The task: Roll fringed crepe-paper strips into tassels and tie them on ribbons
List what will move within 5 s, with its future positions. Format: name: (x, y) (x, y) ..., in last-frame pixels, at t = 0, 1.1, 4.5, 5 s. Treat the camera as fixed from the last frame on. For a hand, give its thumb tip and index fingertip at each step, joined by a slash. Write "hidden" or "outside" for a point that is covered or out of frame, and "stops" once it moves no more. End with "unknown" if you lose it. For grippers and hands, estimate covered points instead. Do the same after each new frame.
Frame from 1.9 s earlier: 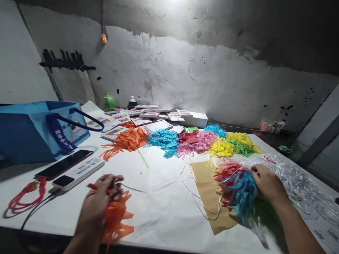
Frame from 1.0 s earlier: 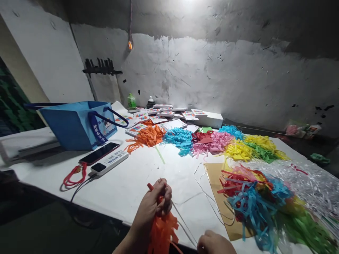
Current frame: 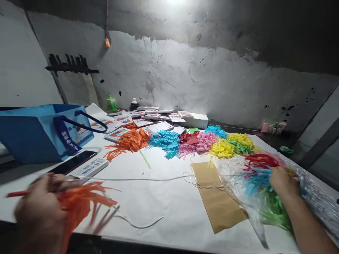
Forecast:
orange crepe-paper tassel: hidden (157, 230) outside outside
thin white ribbon: (169, 179) (195, 201) (190, 201) (198, 199)
thin metal threading needle: hidden (169, 225) (181, 238) (181, 234)
right hand: (272, 169)/(263, 170) (174, 237)/(168, 236) outside/(184, 229) (183, 244)/(180, 253)

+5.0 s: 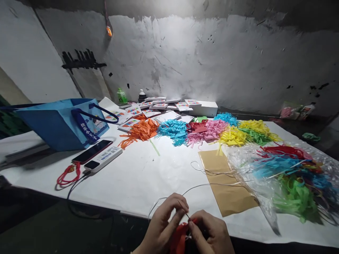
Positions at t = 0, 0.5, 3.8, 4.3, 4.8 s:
orange crepe-paper tassel: (179, 238) (253, 177) hidden (248, 204) (217, 186)
multicoloured tassel garland: (286, 176) (288, 171) (302, 181) (312, 188) (259, 185)
thin white ribbon: (204, 185) (182, 167) (216, 175) (209, 181) (199, 204)
thin metal threading needle: (187, 215) (139, 157) (130, 158) stops
left hand: (186, 209)/(191, 216) (119, 156)/(112, 156) (268, 206)/(267, 212) (235, 216)/(226, 219) (180, 199)/(182, 197)
right hand: (189, 224)/(187, 231) (272, 166)/(265, 165) unknown

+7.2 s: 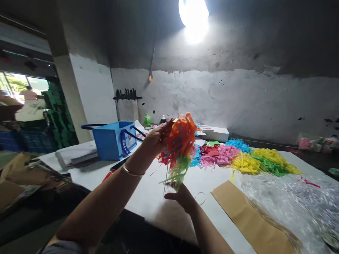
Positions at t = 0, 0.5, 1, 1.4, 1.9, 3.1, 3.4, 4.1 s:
orange crepe-paper tassel: hidden hidden (166, 196) (166, 199) (167, 200) (166, 204) (167, 205) (165, 208)
multicoloured tassel garland: hidden hidden (185, 198) (183, 200) (184, 199) (188, 202) stops
thin white ribbon: (165, 187) (241, 188) (260, 215) (257, 218) (255, 217) (254, 217) (235, 211) (219, 201)
right hand: (165, 196)/(169, 180) (276, 208)/(273, 205) unknown

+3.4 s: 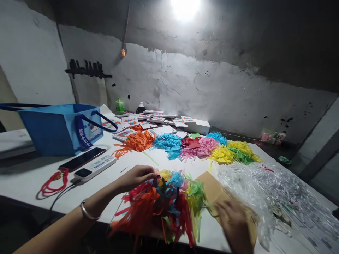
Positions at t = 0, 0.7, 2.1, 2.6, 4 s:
orange crepe-paper tassel: (139, 210) (136, 215) outside outside (138, 253)
multicoloured tassel garland: (165, 203) (166, 205) outside outside (177, 242)
thin white ribbon: (213, 205) (198, 198) outside outside (192, 200)
left hand: (158, 175)/(152, 181) (156, 181)/(156, 185) outside outside (163, 189)/(161, 195)
right hand: (206, 205)/(207, 204) (202, 197)/(203, 204) outside outside (214, 201)/(220, 213)

